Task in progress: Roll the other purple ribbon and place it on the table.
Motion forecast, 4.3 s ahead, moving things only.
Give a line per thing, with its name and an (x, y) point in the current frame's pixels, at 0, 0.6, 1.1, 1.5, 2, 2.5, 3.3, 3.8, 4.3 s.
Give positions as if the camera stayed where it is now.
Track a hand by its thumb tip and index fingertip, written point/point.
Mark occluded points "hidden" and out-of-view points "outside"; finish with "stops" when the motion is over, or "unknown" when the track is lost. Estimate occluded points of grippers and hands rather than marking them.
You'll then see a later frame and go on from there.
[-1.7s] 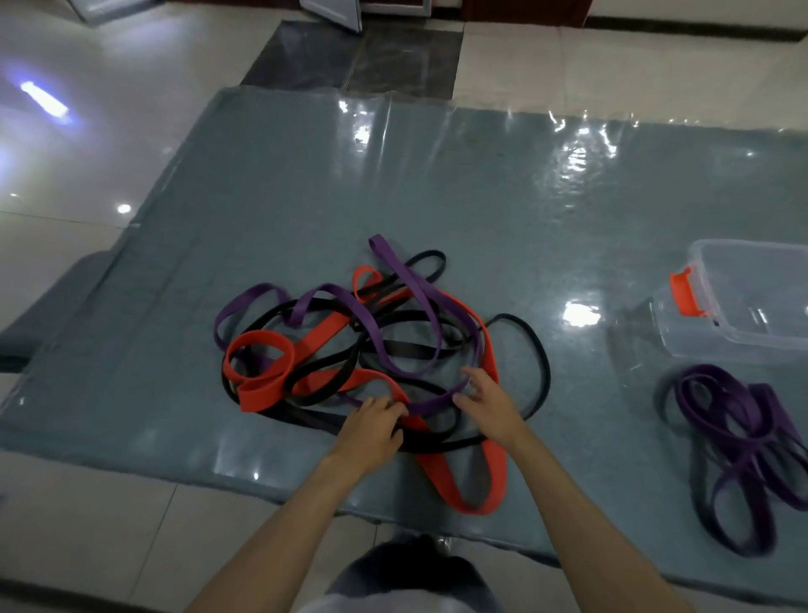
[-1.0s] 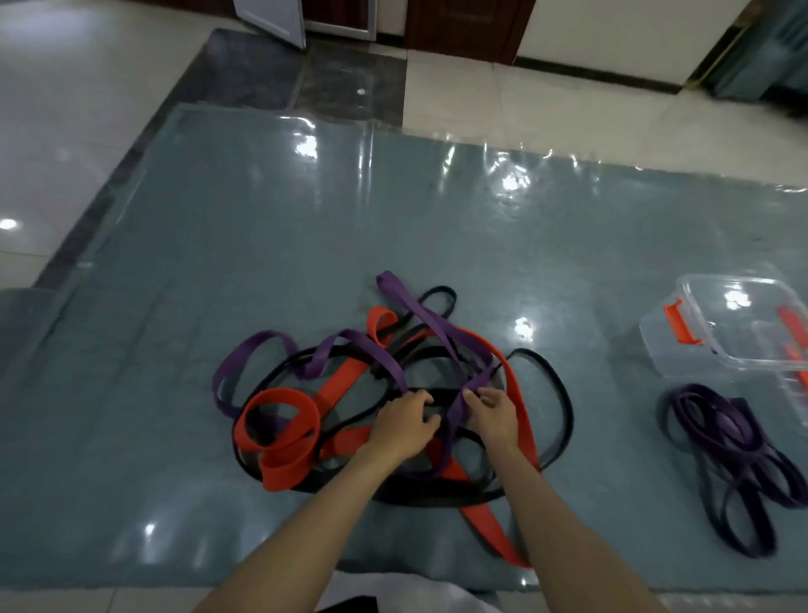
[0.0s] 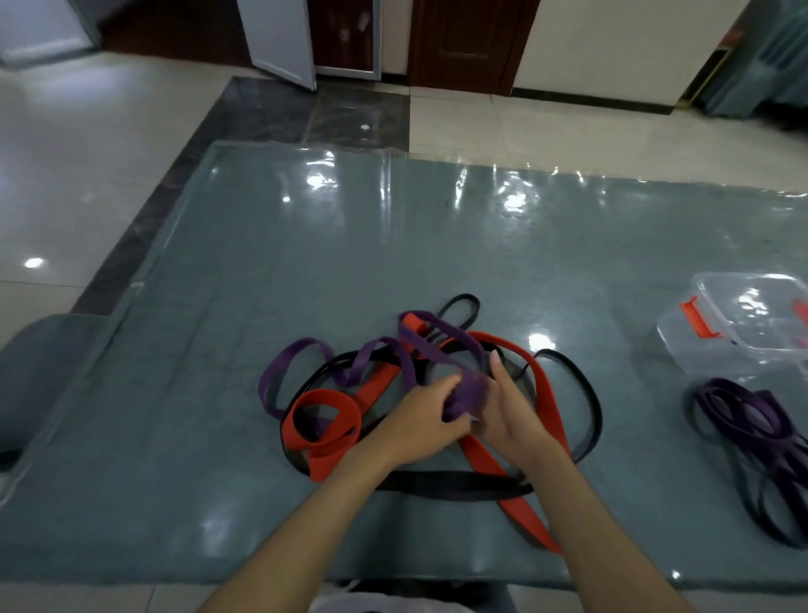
purple ribbon: (436, 373) (341, 416) (430, 358) (440, 374) (443, 346) (413, 338) (444, 390) stops
red ribbon: (369, 407) (369, 407) (392, 434) (383, 432) (363, 390) (363, 390) (377, 411) (415, 439) (401, 437)
tangled black ribbons: (442, 423) (442, 423) (442, 423) (442, 423) (422, 395) (421, 401) (396, 388) (410, 410) (470, 427)
left hand: (470, 417)/(468, 394) (392, 368)/(385, 367) (385, 450)/(372, 404) (381, 399)/(371, 390) (322, 382)/(315, 385) (325, 352)/(319, 353) (344, 416)/(329, 432) (384, 360)/(397, 360) (390, 481)/(415, 450)
right hand: (486, 358)/(450, 372) (449, 256)/(437, 247) (483, 303)/(505, 287) (504, 363)/(554, 344) (414, 409)/(412, 398) (442, 380)/(450, 372) (417, 341)/(401, 320) (410, 384)/(390, 394) (459, 405)/(446, 393)

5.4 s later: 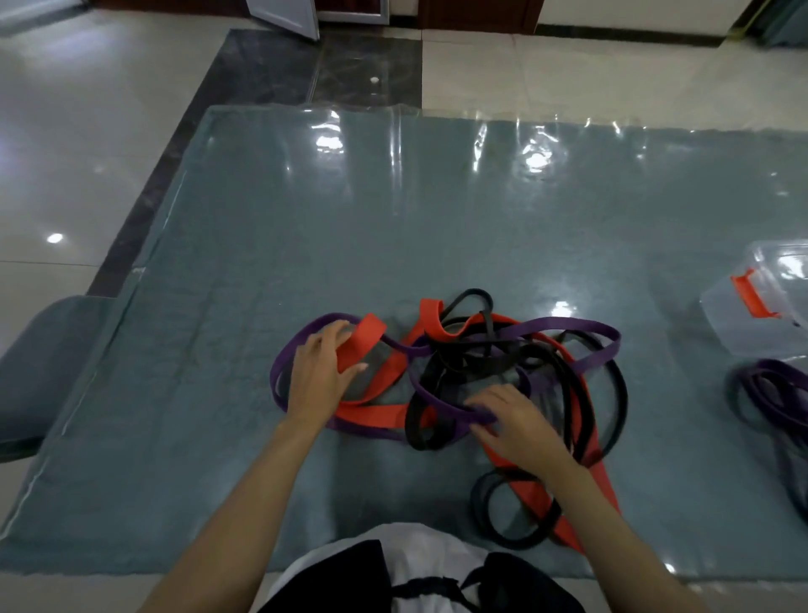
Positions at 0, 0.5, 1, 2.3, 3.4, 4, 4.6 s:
purple ribbon: (442, 402) (433, 347) (430, 368) (420, 353) (413, 422) (392, 411) (378, 378)
red ribbon: (398, 398) (388, 403) (392, 423) (387, 429) (405, 430) stops
tangled black ribbons: (505, 386) (505, 386) (505, 386) (505, 386) (505, 386) (512, 375) (496, 361)
left hand: (364, 369)/(343, 328) (310, 370)/(294, 377) (319, 403)/(299, 375) (237, 411)/(247, 411) (425, 376)/(416, 380) (375, 363)/(369, 352) (359, 363)/(359, 352)
right hand: (473, 426)/(469, 402) (467, 397)/(471, 382) (480, 371)/(478, 363) (472, 398)/(479, 383) (457, 409)/(460, 399) (524, 321)/(516, 317) (525, 347)/(530, 313)

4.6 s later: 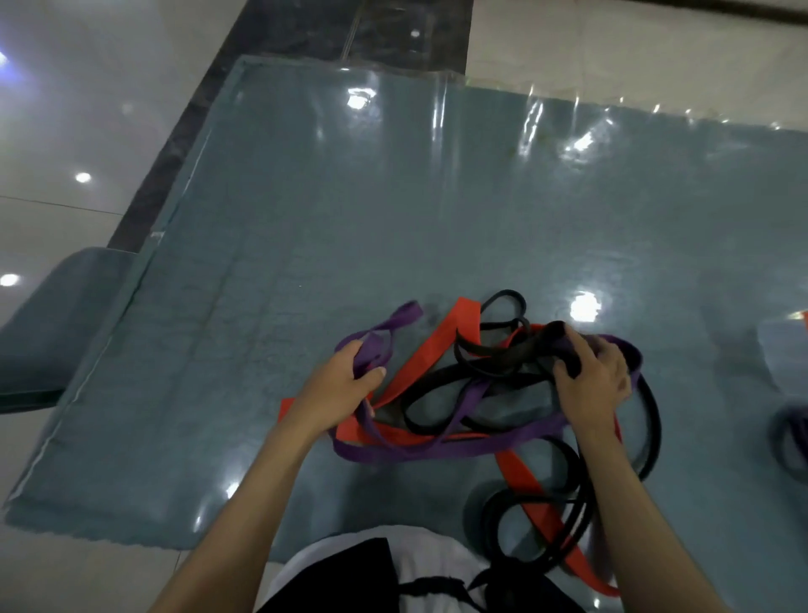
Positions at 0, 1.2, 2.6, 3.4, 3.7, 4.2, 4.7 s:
purple ribbon: (410, 423) (420, 430) (443, 391) (381, 395) (364, 366) (437, 399) (513, 490)
tangled black ribbons: (530, 386) (595, 446) stops
left hand: (380, 368)/(381, 355) (401, 383)/(392, 389) (444, 411)/(438, 360) (394, 379)/(387, 324) (373, 363)/(388, 305) (428, 374)/(423, 333) (519, 488)/(505, 405)
right hand: (560, 366)/(570, 329) (495, 418)/(482, 403) (548, 417)/(559, 370) (410, 421)/(438, 298) (399, 363)/(401, 315) (443, 326)/(450, 309) (527, 367)/(528, 358)

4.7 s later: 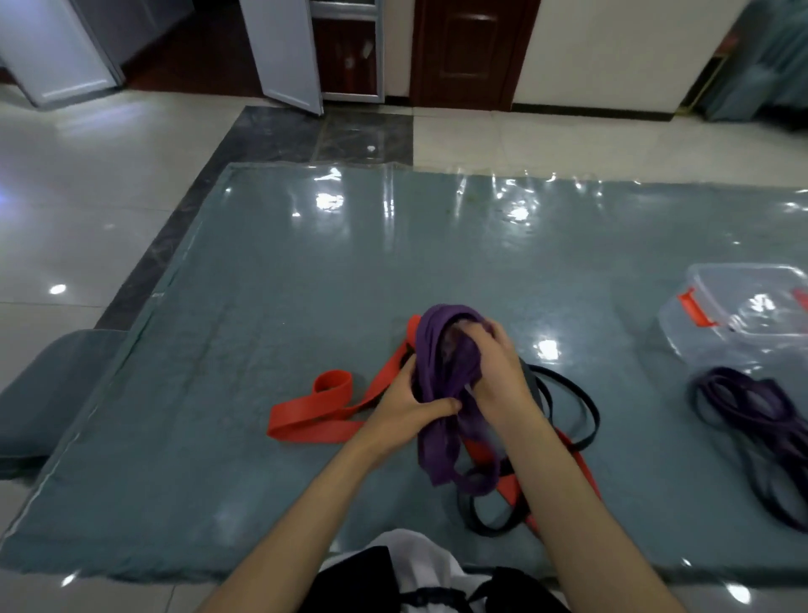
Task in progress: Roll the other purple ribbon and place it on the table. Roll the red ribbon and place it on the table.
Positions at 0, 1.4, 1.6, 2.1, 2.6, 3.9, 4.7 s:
purple ribbon: (447, 386) (755, 462) (783, 433) (739, 441) (763, 434) stops
red ribbon: (366, 411) (366, 411) (366, 411) (366, 411) (366, 411) (366, 411) (397, 440)
tangled black ribbons: (537, 423) (537, 423) (537, 423) (537, 423) (537, 423) (493, 380) (472, 353)
left hand: (462, 408)/(447, 356) outside/(777, 392) outside (770, 448)/(736, 409) (762, 450)/(740, 430) (530, 456)/(522, 453) (454, 470)/(457, 460)
right hand: (456, 323)/(457, 319) outside outside outside outside (531, 431)/(537, 434) (506, 359)/(519, 333)

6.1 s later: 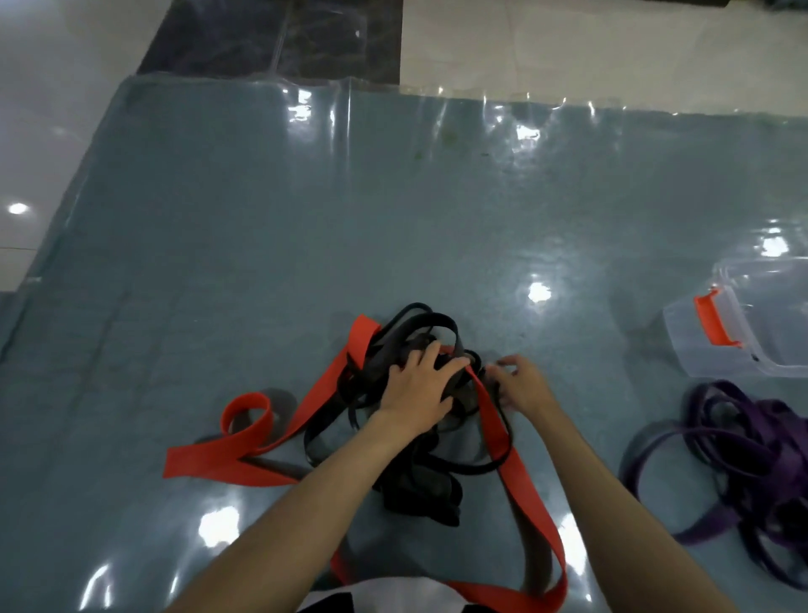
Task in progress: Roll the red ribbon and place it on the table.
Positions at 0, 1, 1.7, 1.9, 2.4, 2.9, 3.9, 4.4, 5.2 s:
red ribbon: (328, 436) (328, 436) (328, 436) (328, 436) (328, 436) (328, 436) (320, 479) (338, 428) (360, 366)
tangled black ribbons: (410, 404) (403, 423) (404, 452) (403, 443) (409, 443) (418, 443) (412, 437) (413, 438) (407, 446)
left hand: (447, 397)/(462, 356) (337, 393)/(324, 356) (317, 389)/(314, 366) (320, 383)/(315, 356) (355, 406)/(351, 378) (383, 439)/(369, 402) (352, 370)/(351, 361) (381, 391)/(367, 371) (347, 415)/(347, 400)
right hand: (487, 369)/(501, 369) (541, 365)/(539, 390) (542, 381)/(537, 380) (551, 359)/(553, 350) (482, 407)/(486, 409) (456, 484)/(467, 493) (439, 406)/(440, 383) (433, 388)/(441, 351) (415, 357)/(424, 355)

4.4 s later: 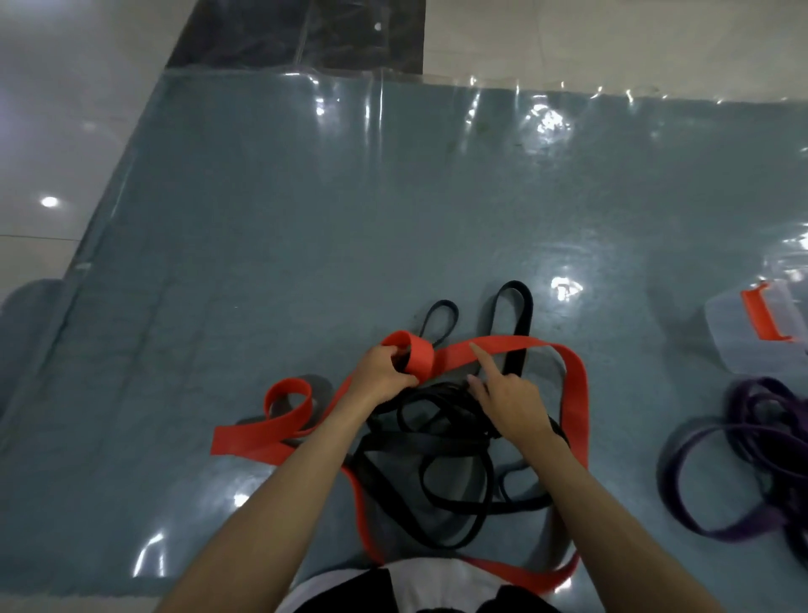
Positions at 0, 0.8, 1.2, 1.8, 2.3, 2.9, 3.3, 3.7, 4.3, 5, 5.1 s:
red ribbon: (366, 417) (382, 376) (372, 401) (346, 466) (348, 471) (345, 488) (355, 494) (380, 433) (401, 396) (383, 407) (380, 415)
tangled black ribbons: (448, 427) (443, 435) (457, 433) (446, 413) (446, 413) (446, 413) (446, 413) (446, 413) (433, 414) stops
left hand: (417, 380)/(402, 360) (388, 401)/(388, 387) (437, 428)/(436, 403) (355, 406)/(347, 370) (312, 401)/(344, 363) (301, 381)/(308, 394) (301, 316)/(305, 333) (315, 279)/(311, 278) (384, 327)/(389, 315) (310, 308)/(312, 294) (304, 307)/(308, 294)
right hand: (470, 377)/(478, 342) (455, 346)/(464, 344) (459, 381)/(448, 342) (571, 454)/(582, 437) (575, 444)/(579, 445) (559, 436)/(552, 412) (506, 379)/(521, 332) (485, 343)/(497, 314) (442, 328)/(451, 307) (468, 340)/(483, 316) (463, 371)/(471, 344)

